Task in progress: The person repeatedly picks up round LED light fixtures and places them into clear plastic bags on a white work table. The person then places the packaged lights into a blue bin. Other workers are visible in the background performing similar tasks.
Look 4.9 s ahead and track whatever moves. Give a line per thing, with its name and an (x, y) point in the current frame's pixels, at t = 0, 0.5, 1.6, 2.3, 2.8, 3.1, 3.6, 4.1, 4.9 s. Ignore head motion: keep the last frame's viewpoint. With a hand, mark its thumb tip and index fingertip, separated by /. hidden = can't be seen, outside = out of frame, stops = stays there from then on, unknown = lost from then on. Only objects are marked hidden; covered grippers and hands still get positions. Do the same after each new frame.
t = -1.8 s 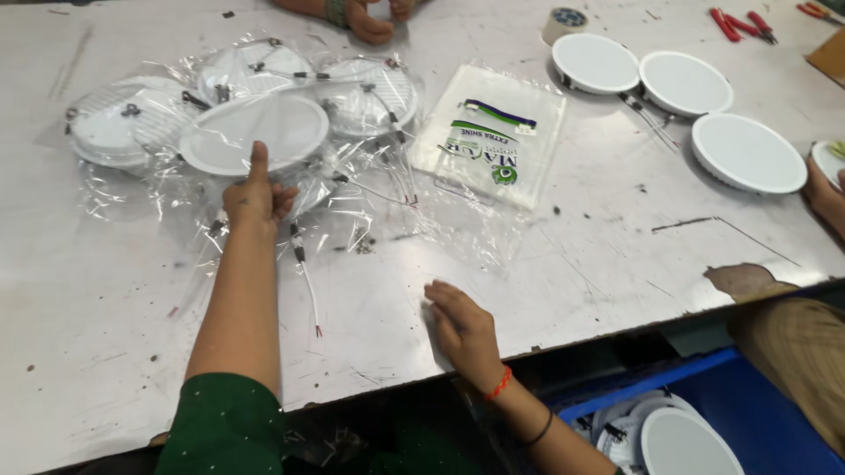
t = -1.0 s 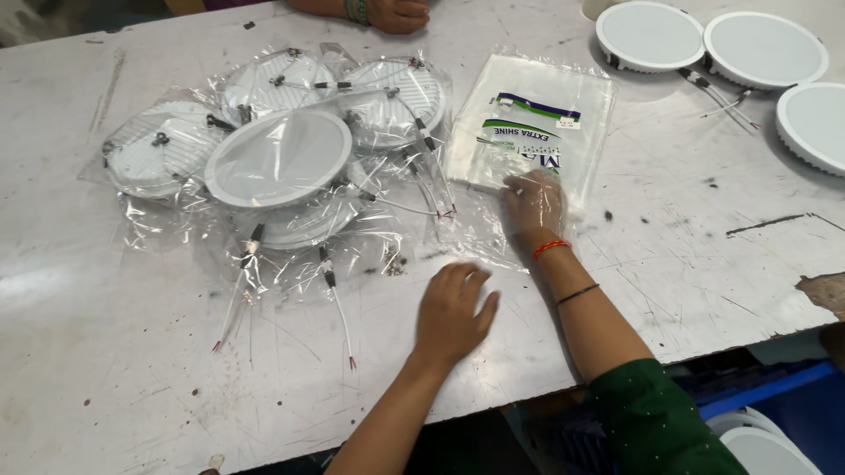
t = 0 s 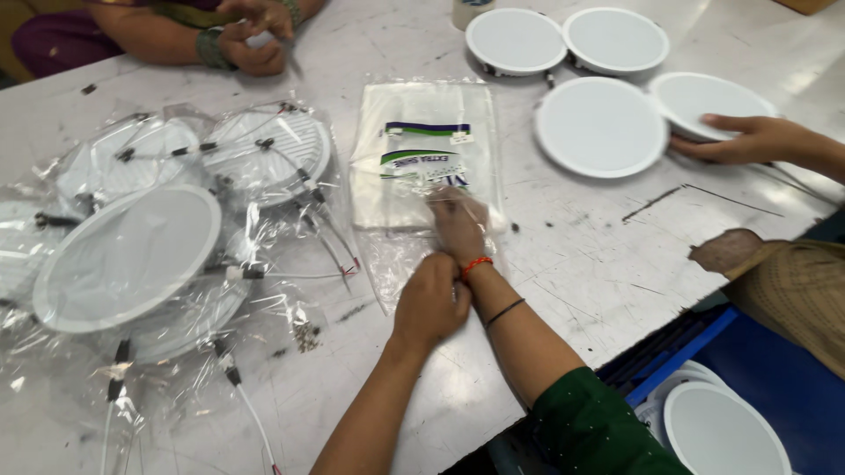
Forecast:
clear plastic bag: hidden hidden outside (379, 362) (336, 410) (286, 443) (294, 456) outside outside
left hand: (458, 287)/(452, 272) (441, 255)/(433, 211) (274, 398)/(271, 360) (308, 278)/(301, 262) (344, 352)/(343, 355) (348, 376)/(345, 382) (366, 387)/(358, 393) (391, 424)/(374, 431) (288, 432)/(297, 400)
right hand: (428, 198)/(429, 196) (423, 221)/(431, 213) outside (411, 300)/(406, 294) (388, 322)/(407, 338) (382, 377)/(378, 378) (373, 379)/(388, 387) (381, 435)/(401, 426) (562, 240)/(564, 231)

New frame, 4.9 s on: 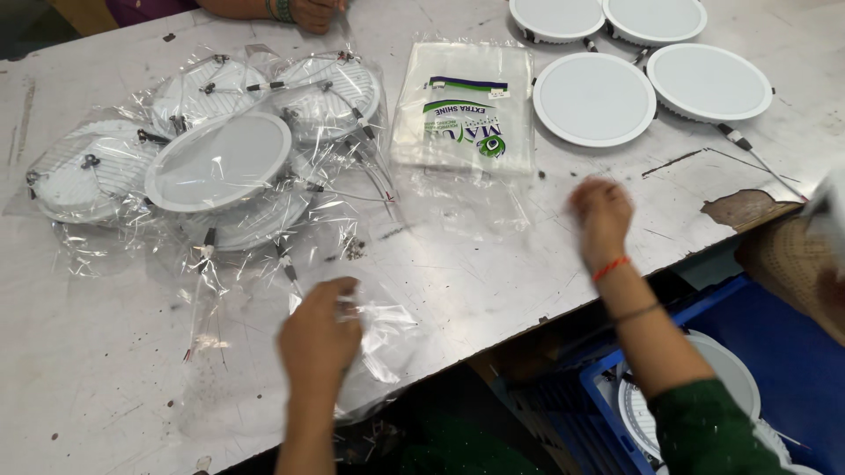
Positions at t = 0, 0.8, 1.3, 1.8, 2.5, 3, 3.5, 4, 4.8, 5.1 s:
round white LED light: (594, 99) (594, 99) (593, 168) (538, 250) (573, 288) (485, 396) (485, 270) (446, 254) (213, 146) (233, 151)
clear plastic bag: (297, 356) (302, 355) (298, 355) (308, 342) (332, 350) (425, 332) (479, 257) (462, 268) (229, 154) (237, 165)
left hand: (343, 312)/(351, 289) (407, 301)/(393, 301) (407, 302)/(394, 303) (391, 310)/(394, 284) (398, 283)/(404, 264) (506, 342)/(506, 335) (465, 361)/(462, 356) (536, 418)/(537, 412) (437, 357)/(435, 346) (437, 352)/(435, 344)
right hand: (586, 186)/(589, 178) (600, 240)/(594, 237) (626, 174)/(638, 161) (589, 296)/(616, 246) (620, 283)/(626, 253) (505, 358)/(494, 311) (531, 276)/(524, 264) (478, 311)/(468, 275) (266, 122)/(254, 118) (356, 207)/(351, 207)

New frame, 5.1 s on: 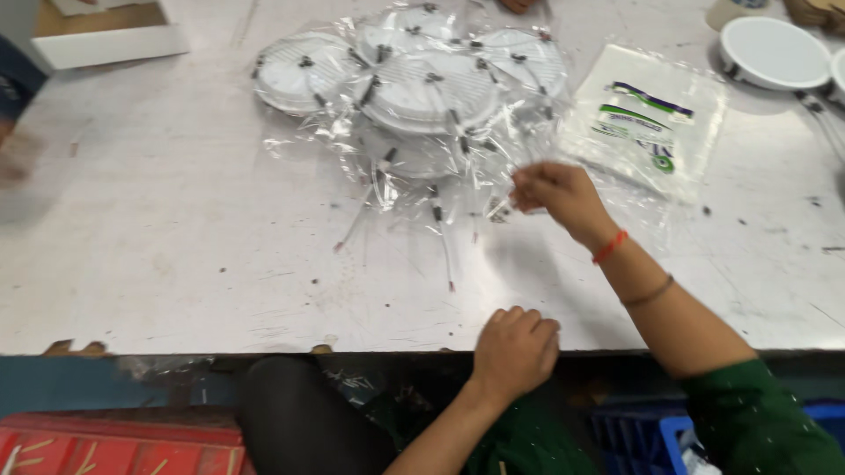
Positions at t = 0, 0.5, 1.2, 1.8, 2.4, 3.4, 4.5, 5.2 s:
clear plastic bag: hidden hidden (620, 204) (471, 286) (456, 289) (479, 289) (474, 277) (468, 279)
left hand: (552, 337)/(552, 329) (582, 285)/(578, 274) (581, 261)/(562, 250) (535, 287)/(523, 248) (548, 292)/(526, 250) (563, 286)/(549, 284) (533, 295)/(532, 257) (546, 282)/(548, 272)
right hand: (523, 177)/(513, 175) (609, 209)/(626, 179) (577, 237)/(580, 237) (558, 284)/(566, 265) (555, 274)/(553, 256) (556, 289)/(551, 289) (805, 250)/(838, 255) outside

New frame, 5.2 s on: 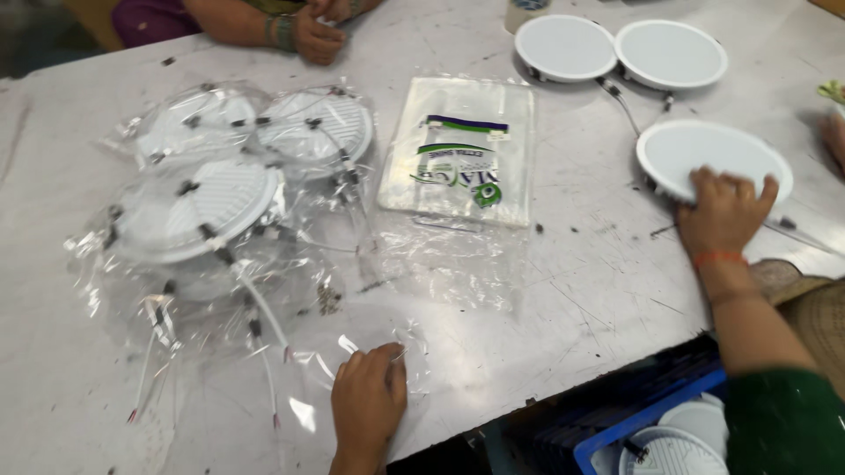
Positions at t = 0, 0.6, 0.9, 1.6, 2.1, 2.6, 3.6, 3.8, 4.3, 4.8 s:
round white LED light: (713, 164) (599, 246) (571, 348) (464, 461) (478, 392) (428, 332) hidden hidden hidden (248, 109)
clear plastic bag: (304, 396) (310, 391) (318, 402) (435, 345) (465, 314) (438, 335) hidden hidden hidden (255, 107)
left hand: (398, 362)/(398, 349) (390, 350)/(401, 326) (398, 352)/(401, 339) (507, 423)/(514, 398) (389, 416)/(384, 409) outside (353, 358)/(348, 346) (306, 376)/(302, 367) (345, 360)/(341, 356) (400, 367)/(393, 367)
right hand: (689, 200)/(694, 182) (638, 273)/(647, 251) (634, 334)/(653, 316) (528, 420)/(519, 371) (552, 365)/(539, 349) (467, 358)/(448, 367) unknown

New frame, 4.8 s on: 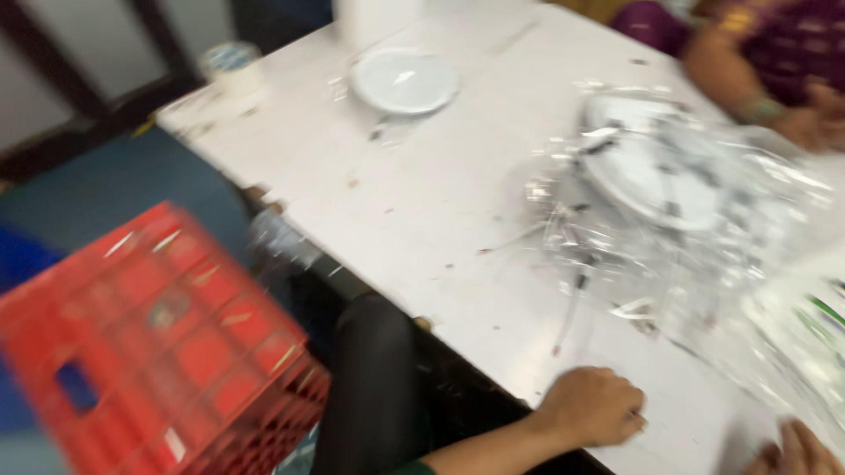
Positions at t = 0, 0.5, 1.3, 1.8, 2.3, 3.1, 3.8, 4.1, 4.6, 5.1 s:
clear plastic bag: hidden hidden hidden hidden hidden (756, 442) (671, 466) (714, 473) (576, 403) (585, 407)
left hand: (639, 426)/(625, 416) (630, 431)/(615, 424) (774, 459)/(784, 425) (767, 448)/(776, 421) (782, 441)/(815, 397) (768, 416)/(793, 379) (671, 373)/(654, 372) outside (687, 462)/(671, 433) outside/(692, 453)
right hand: (777, 412)/(792, 391) (769, 426)/(786, 408) (779, 371)/(788, 368) (775, 376)/(795, 360) (785, 373)/(794, 366) outside/(685, 473) outside outside/(774, 473) (694, 460)/(678, 439) (711, 465)/(683, 443)

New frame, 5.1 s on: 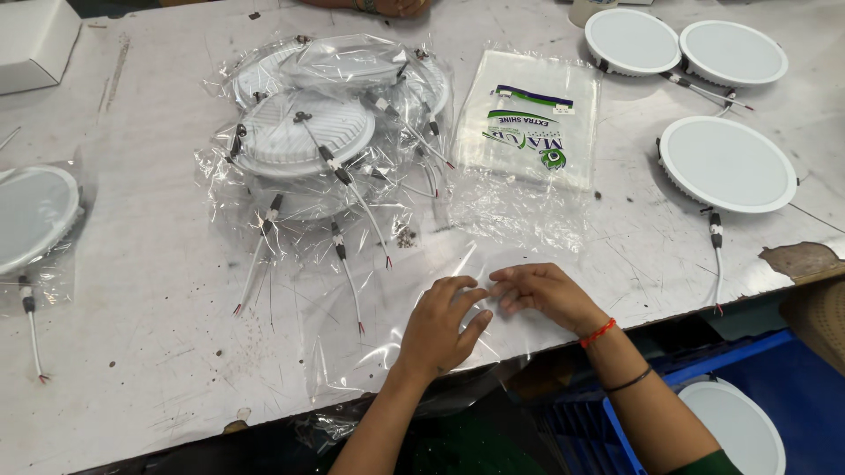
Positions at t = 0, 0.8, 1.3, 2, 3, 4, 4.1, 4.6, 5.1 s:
round white LED light: (727, 164) (727, 164) (727, 164) (727, 164) (691, 180) (614, 74) (583, 78) (583, 249) (574, 372)
clear plastic bag: (416, 330) (421, 331) (459, 358) (393, 317) (396, 313) (398, 309) (401, 307) (387, 325) (404, 322)
left hand: (490, 318)/(487, 293) (491, 315)/(483, 316) (472, 313)/(459, 325) (449, 313)/(451, 295) (470, 294)/(468, 276) (475, 296)/(470, 279) (476, 296)/(470, 278) (470, 289)/(467, 275) (509, 286)/(501, 286)
right hand: (510, 281)/(493, 282) (497, 303)/(495, 308) (519, 303)/(530, 307) (633, 236)/(666, 209) (686, 225)/(702, 196) (647, 69)/(647, 73) (617, 76)/(615, 76) (647, 235)/(624, 214) (616, 354)/(602, 307)

